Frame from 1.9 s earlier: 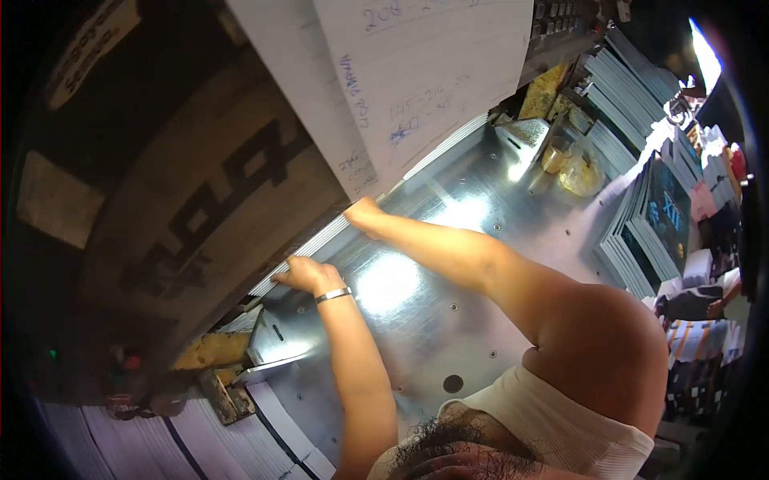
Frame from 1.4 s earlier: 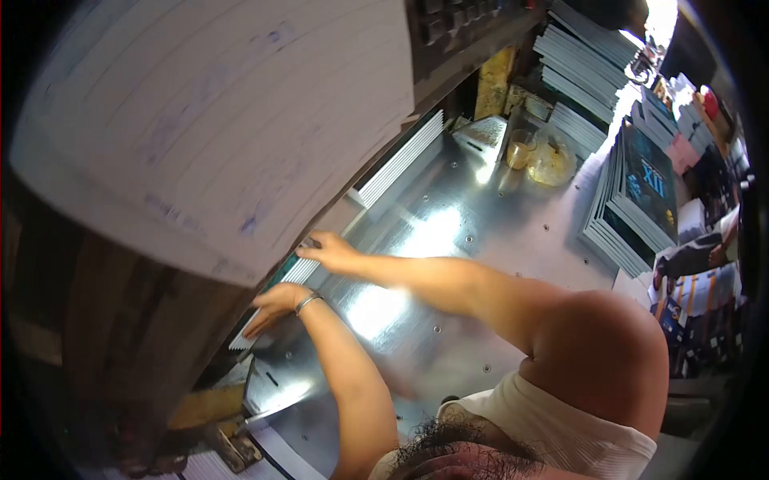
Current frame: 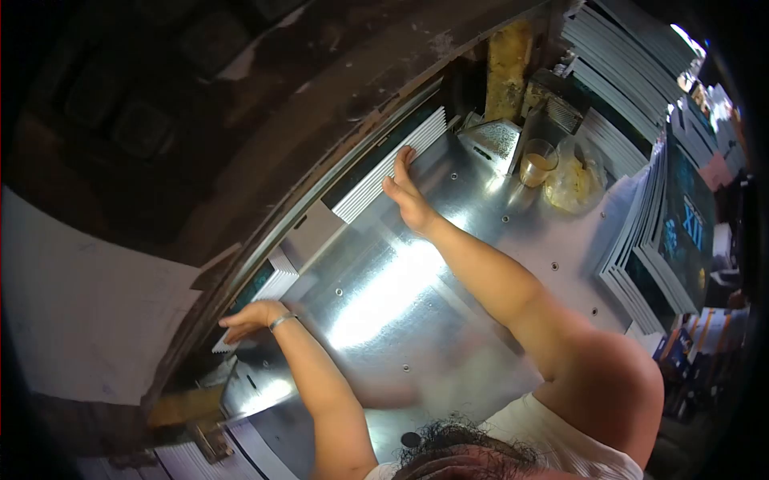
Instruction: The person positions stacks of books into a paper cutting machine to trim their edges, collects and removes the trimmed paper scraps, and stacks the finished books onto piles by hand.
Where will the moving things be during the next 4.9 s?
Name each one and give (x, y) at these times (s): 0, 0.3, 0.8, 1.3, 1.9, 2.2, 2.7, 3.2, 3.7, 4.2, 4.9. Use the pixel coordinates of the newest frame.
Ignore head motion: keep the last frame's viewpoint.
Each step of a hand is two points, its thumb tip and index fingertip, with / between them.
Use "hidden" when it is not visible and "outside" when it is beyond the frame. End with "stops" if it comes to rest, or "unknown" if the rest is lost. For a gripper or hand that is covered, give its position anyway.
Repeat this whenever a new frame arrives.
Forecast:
left hand: (220, 320)/(230, 340) (243, 309)/(243, 328) (252, 303)/(242, 320) (251, 306)/(242, 314) (250, 308)/(240, 314) (249, 307)/(238, 312) (253, 307)/(240, 315) (403, 418)/(350, 401) outside outside outside
right hand: (387, 175)/(405, 149) (386, 177)/(398, 149) (376, 176)/(398, 150) (368, 184)/(401, 149) (369, 184)/(403, 148) (369, 183)/(403, 147) (369, 183)/(403, 147) (499, 371)/(480, 318) (595, 369)/(598, 357) (592, 361)/(595, 344) (593, 363)/(606, 338)

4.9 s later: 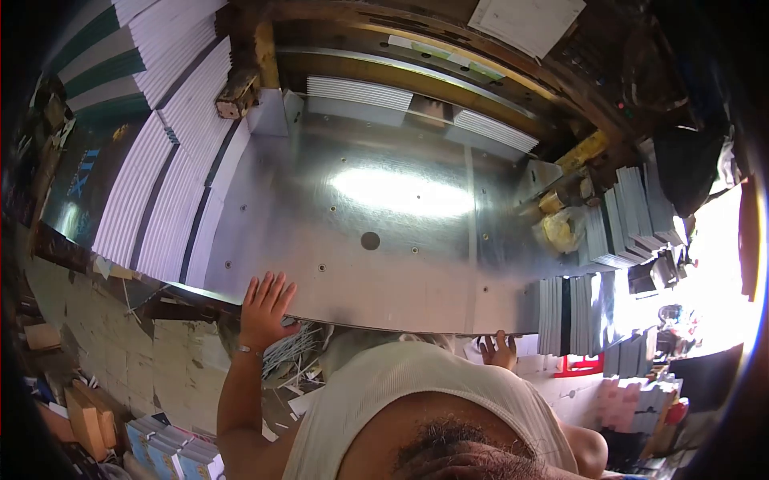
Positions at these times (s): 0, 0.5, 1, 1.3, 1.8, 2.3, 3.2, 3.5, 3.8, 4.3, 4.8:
bunch of white paper trimmings: hidden (348, 108) (348, 108) (348, 108) (350, 107) (351, 118) (244, 352) (244, 352) (244, 352) hidden hidden
bunch of white paper trimmings: hidden (491, 145) (491, 145) (491, 145) (486, 141) (481, 142) (317, 241) (243, 356) (280, 361) (260, 343) (260, 343)
left hand: (296, 324)/(292, 286) (296, 326)/(293, 285) (295, 324)/(294, 284) (303, 293)/(299, 257) (353, 124)/(355, 98) (359, 122)/(358, 101) (278, 299)/(226, 296) (263, 341)/(275, 334) (255, 359)/(267, 350) (261, 267)/(261, 294) (336, 88)/(301, 83)
right hand: (501, 332)/(511, 335) (501, 331)/(508, 332) (500, 333)/(505, 334) (494, 326)/(508, 319) (488, 176)/(502, 145) (482, 161)/(485, 136) (351, 269)/(345, 235) (300, 368)/(262, 341) (313, 356)/(277, 317) (369, 254)/(372, 205) (400, 126)/(418, 112)

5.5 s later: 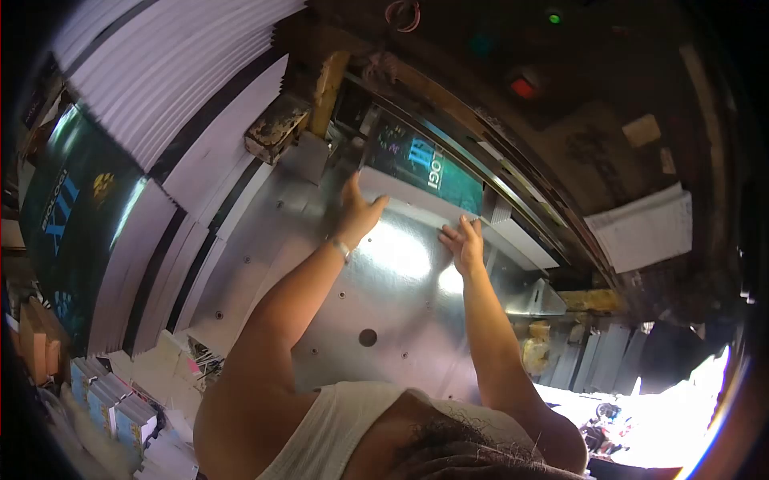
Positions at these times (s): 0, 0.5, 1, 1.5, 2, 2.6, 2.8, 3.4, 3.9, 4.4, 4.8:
stack of teal Biologi XII books: (423, 174) (413, 305) (418, 353) (429, 356) (427, 355) (436, 346) (419, 346) (314, 396) (318, 401) (380, 388) (377, 385)
left hand: (385, 198)/(356, 175) (340, 305)/(328, 271) (382, 426)/(371, 387) (390, 435)/(395, 401) (389, 432)/(395, 400) (317, 413)/(315, 392) (264, 394)/(257, 379) (258, 418)/(259, 391) (261, 419)/(252, 384) (306, 411)/(304, 370) (314, 398)/(315, 373)
right hand: (462, 217)/(464, 213) (457, 345)/(440, 328) (410, 394)/(438, 364) (406, 401)/(433, 373) (440, 411)/(461, 378) (482, 368)/(485, 356) (470, 365)/(472, 353) (350, 373)/(354, 344) (373, 411)/(370, 390) (438, 439)/(463, 410) (423, 437)/(462, 403)

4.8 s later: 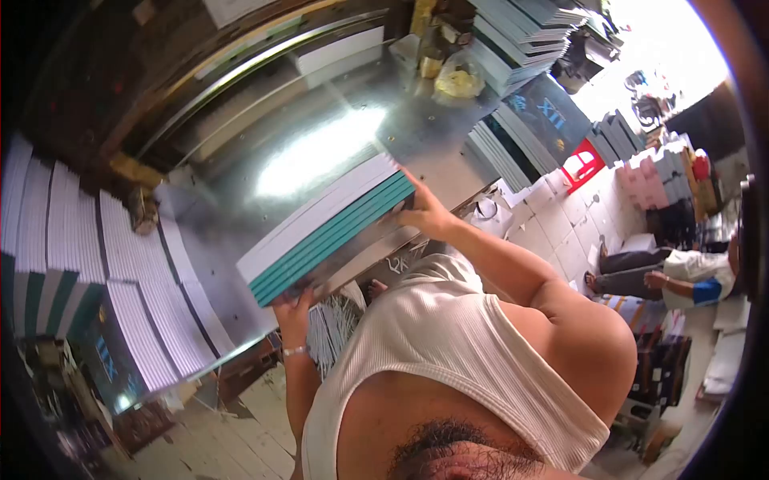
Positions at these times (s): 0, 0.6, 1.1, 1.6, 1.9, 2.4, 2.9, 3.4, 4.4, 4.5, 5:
stack of teal Biologi XII books: (329, 232) (329, 237) (330, 232) (342, 233) (343, 228) (358, 249) (352, 249) (332, 269) (230, 316) (173, 343) (92, 385)
left hand: (310, 288)/(291, 273) (306, 285)/(292, 277) (310, 286)/(298, 282) (319, 285)/(310, 283) (317, 291)/(301, 283) (308, 296)/(301, 295) (294, 327)/(287, 324) (311, 332)/(315, 326) (232, 414)/(209, 406) (176, 451)/(157, 432) (79, 428)/(78, 413)
right hand: (394, 221)/(387, 167) (393, 227)/(392, 170) (394, 231)/(388, 178) (405, 230)/(400, 177) (405, 226)/(394, 177) (394, 228)/(400, 218) (394, 228)/(398, 212) (398, 247)/(401, 241) (343, 275)/(306, 250) (286, 290)/(252, 265) (92, 359)/(108, 346)

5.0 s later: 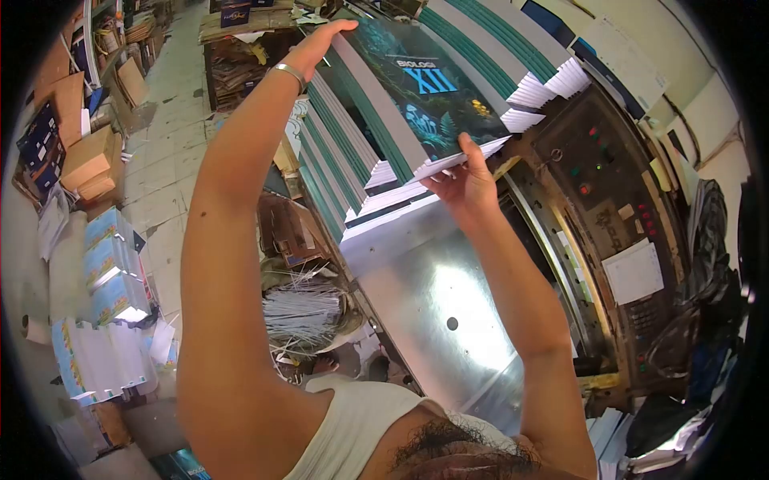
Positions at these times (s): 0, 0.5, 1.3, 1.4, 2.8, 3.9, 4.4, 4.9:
stack of teal Biologi XII books: (415, 96) (399, 112) (398, 101) stops
stack of teal Biologi XII books: (559, 329) (559, 329) (559, 329) (559, 329) (526, 349) (504, 374) stops
left hand: (354, 26)/(349, 30) (344, 47)/(343, 52) (493, 318)/(505, 300) (500, 326)/(513, 309) (497, 321)/(496, 313) (443, 378)/(453, 350) (448, 376)/(458, 352) (477, 358)/(480, 328)
right hand: (465, 136)/(446, 144) (445, 136)/(426, 151) (534, 348)/(533, 358) (540, 350)/(539, 362) (511, 380)/(503, 399) (488, 411)/(506, 414) (493, 416)/(508, 416) (495, 413)/(506, 414)

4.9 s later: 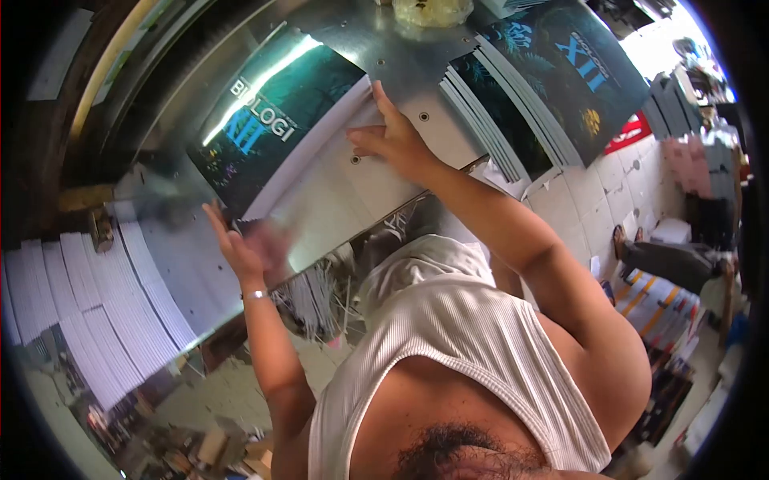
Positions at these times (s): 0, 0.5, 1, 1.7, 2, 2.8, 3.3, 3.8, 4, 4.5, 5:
stack of teal Biologi XII books: (276, 126) (258, 127) (257, 131) (252, 152) (254, 151) (329, 125) (290, 163) (212, 315) (217, 305) (193, 299) (210, 266)
left hand: (227, 227)/(207, 199) (184, 181)/(201, 161) (211, 205)/(230, 188) (290, 254)/(273, 217) (247, 248)/(233, 228) (241, 252)/(229, 233) (211, 321)/(204, 316) (206, 333)/(225, 325) (225, 325)/(235, 307) (209, 327)/(186, 300) (223, 294)/(215, 281)
right hand: (355, 135)/(380, 88) (344, 117)/(380, 83) (340, 140)/(368, 119) (299, 183)/(285, 124) (308, 175)/(287, 123) (393, 71)/(395, 54) (315, 109)/(317, 96) (203, 245)/(185, 230) (208, 225)/(182, 194) (246, 213)/(249, 189) (295, 252)/(292, 168)

